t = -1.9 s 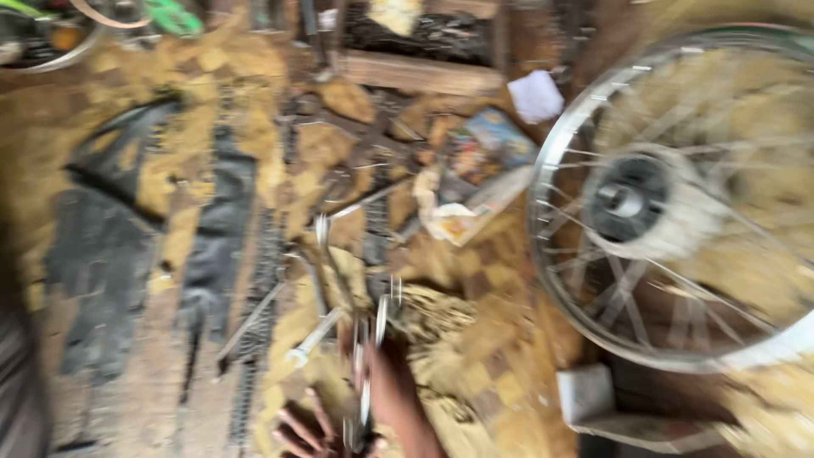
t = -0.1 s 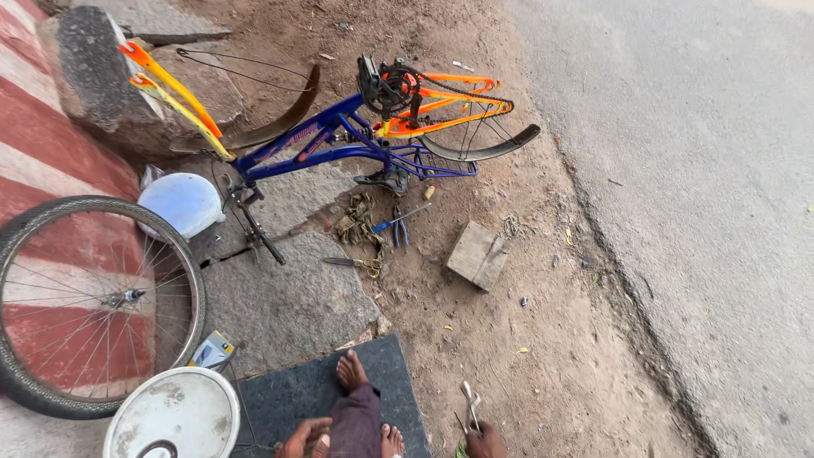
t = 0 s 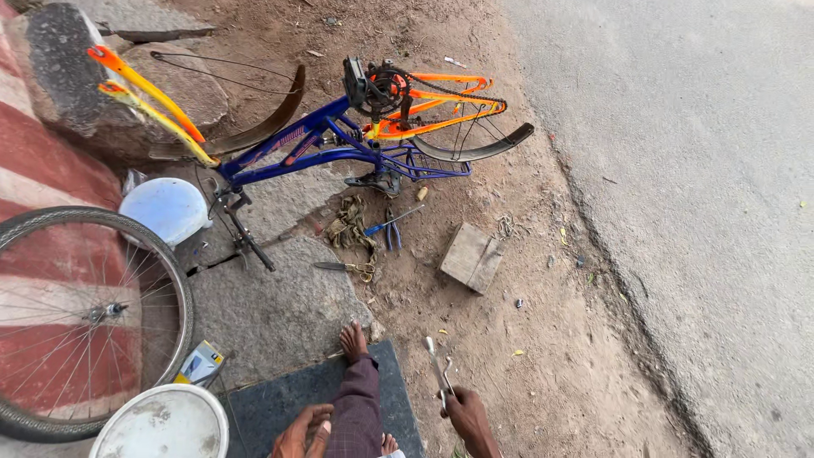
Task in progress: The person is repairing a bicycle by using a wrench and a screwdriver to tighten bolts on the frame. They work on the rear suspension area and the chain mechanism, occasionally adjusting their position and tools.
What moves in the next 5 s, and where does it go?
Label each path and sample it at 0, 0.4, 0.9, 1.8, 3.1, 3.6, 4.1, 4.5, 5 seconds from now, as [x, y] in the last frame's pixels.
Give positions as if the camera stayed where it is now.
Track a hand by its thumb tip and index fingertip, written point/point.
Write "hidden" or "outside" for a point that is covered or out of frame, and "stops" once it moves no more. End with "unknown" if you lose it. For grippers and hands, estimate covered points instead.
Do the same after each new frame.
long silver offset ring spanner: hidden [351, 281] [301, 252] [335, 188] [354, 151] [345, 173] [343, 169] [356, 155] [352, 160]
small silver combination wrench: hidden [382, 283] [406, 250] [383, 211] stops
left hand: [328, 416]/[326, 404] [360, 311]/[370, 282] [310, 238]/[312, 245] [298, 152]/[289, 150] [317, 149]/[297, 143] [310, 144]/[301, 143] [309, 143]/[303, 144] [321, 149]/[304, 141] [325, 148]/[306, 142]

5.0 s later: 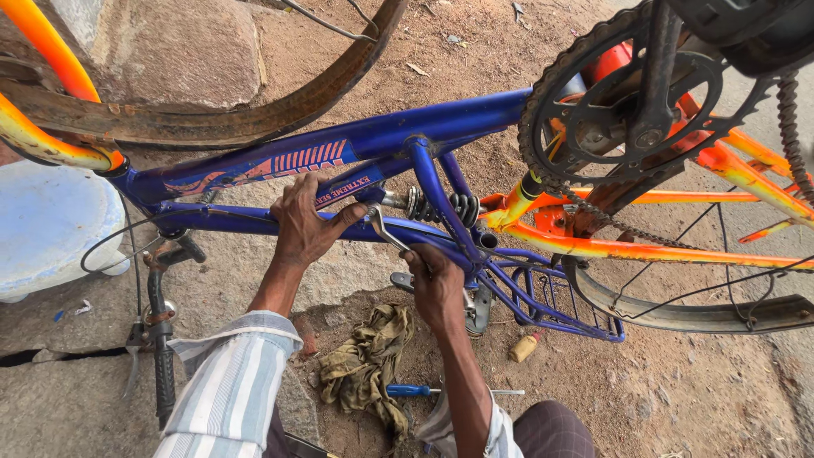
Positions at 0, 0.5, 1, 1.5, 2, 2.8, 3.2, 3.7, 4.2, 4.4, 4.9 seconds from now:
long silver offset ring spanner: [417, 257] [436, 264] [446, 256] [421, 254] [420, 267] [393, 262] [381, 262] [392, 258] [468, 252] [464, 255] [419, 278]
left hand: [367, 214]/[333, 189] [387, 224]/[340, 176] [414, 232]/[351, 176] [401, 214]/[351, 163] [361, 182]/[357, 178] [380, 204]/[351, 177] [392, 217]/[348, 176] [402, 213]/[348, 166] [396, 223]/[354, 182] [364, 189]/[352, 180] [390, 200]/[381, 178]
right hand: [406, 255]/[404, 256] [425, 281]/[440, 300] [436, 259]/[451, 292] [402, 254]/[406, 268] [420, 271]/[420, 282] [395, 267]/[381, 286] [392, 261]/[371, 280] [399, 272]/[389, 296] [483, 259]/[487, 277] [478, 269]/[474, 266] [418, 294]/[407, 311]

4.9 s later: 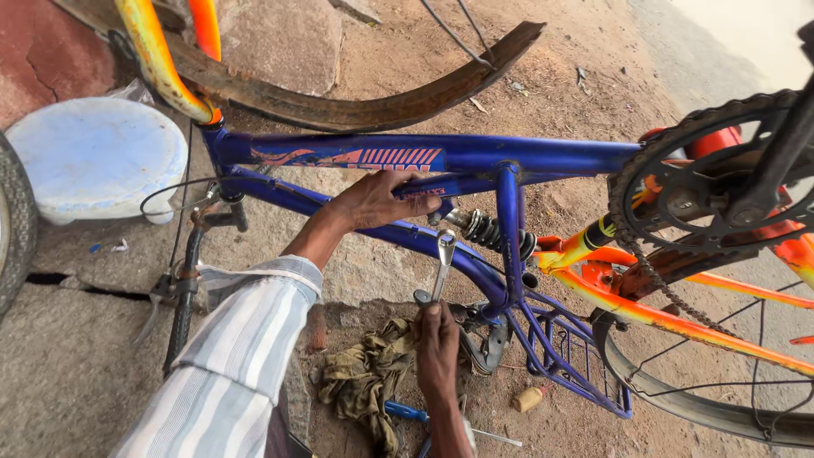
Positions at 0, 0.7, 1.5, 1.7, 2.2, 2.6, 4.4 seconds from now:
long silver offset ring spanner: [436, 293] [378, 247] [414, 298] [387, 267] [420, 276] [432, 310] [397, 276]
left hand: [435, 208]/[424, 189] [436, 198]/[427, 187] [430, 202]/[424, 193] [427, 199]/[416, 192] [424, 198]/[407, 192] [421, 199]/[406, 193] [410, 187]/[396, 196]
right hand: [432, 308]/[417, 323] [377, 252]/[348, 256] [415, 307]/[391, 327] [390, 273]/[360, 281] [426, 274]/[409, 290] [430, 310]/[425, 311] [410, 264]/[387, 276]

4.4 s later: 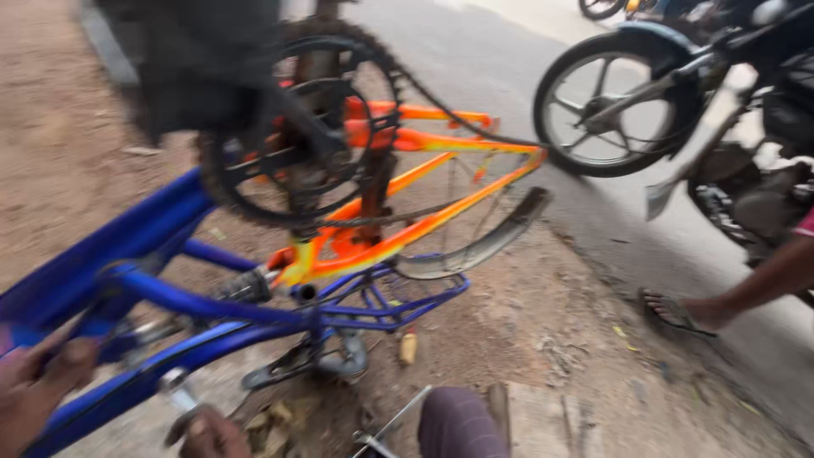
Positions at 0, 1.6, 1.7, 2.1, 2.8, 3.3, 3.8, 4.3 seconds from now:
long silver offset ring spanner: [193, 410] hidden hidden hidden [280, 450] [274, 457] [150, 434] [125, 432]

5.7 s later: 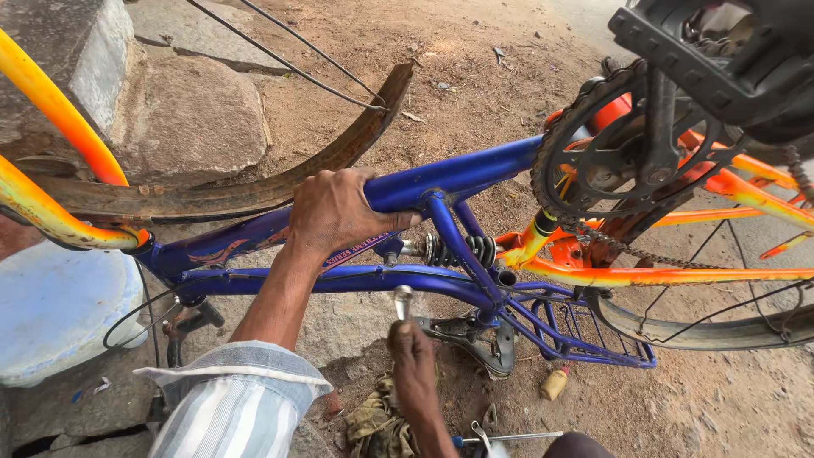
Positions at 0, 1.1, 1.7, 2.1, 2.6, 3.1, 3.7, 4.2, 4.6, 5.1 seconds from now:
long silver offset ring spanner: [404, 341] [406, 331] [467, 297] [382, 321] [350, 306] [496, 323] [413, 418] stops
right hand: [405, 324]/[392, 345] [404, 314]/[390, 335] [414, 290]/[430, 304] [387, 311]/[368, 329] [384, 297]/[360, 300] [452, 325]/[461, 324] [407, 267]/[370, 273] [381, 253]/[385, 264] [404, 261]/[391, 262] [398, 261]/[373, 264]

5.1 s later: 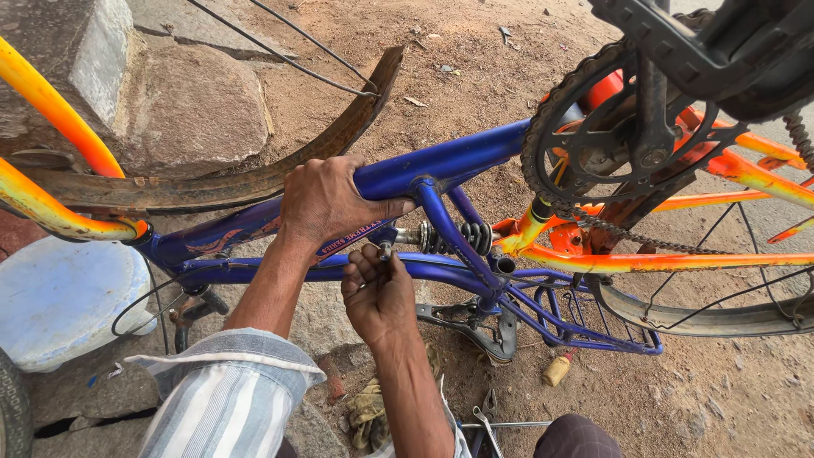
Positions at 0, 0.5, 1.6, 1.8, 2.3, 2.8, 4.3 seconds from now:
small yellowish oil bottle with red nozzle: [556, 370] [556, 370] [556, 370] [562, 372] [574, 375] [473, 322] [430, 255]
small dark metal nut: [384, 252] [387, 292] [445, 371] hidden hidden hidden hidden
left hand: [412, 215]/[370, 180] [413, 215]/[369, 182] [400, 217]/[359, 185] [389, 211]/[342, 193] [411, 209]/[367, 185] [418, 204]/[368, 184] [418, 208]/[372, 177]
right hand: [392, 247]/[368, 250] [397, 263]/[382, 260] [454, 359]/[446, 356] [548, 372]/[557, 374] [577, 358]/[568, 387] [478, 331]/[485, 321] [427, 259]/[448, 255]

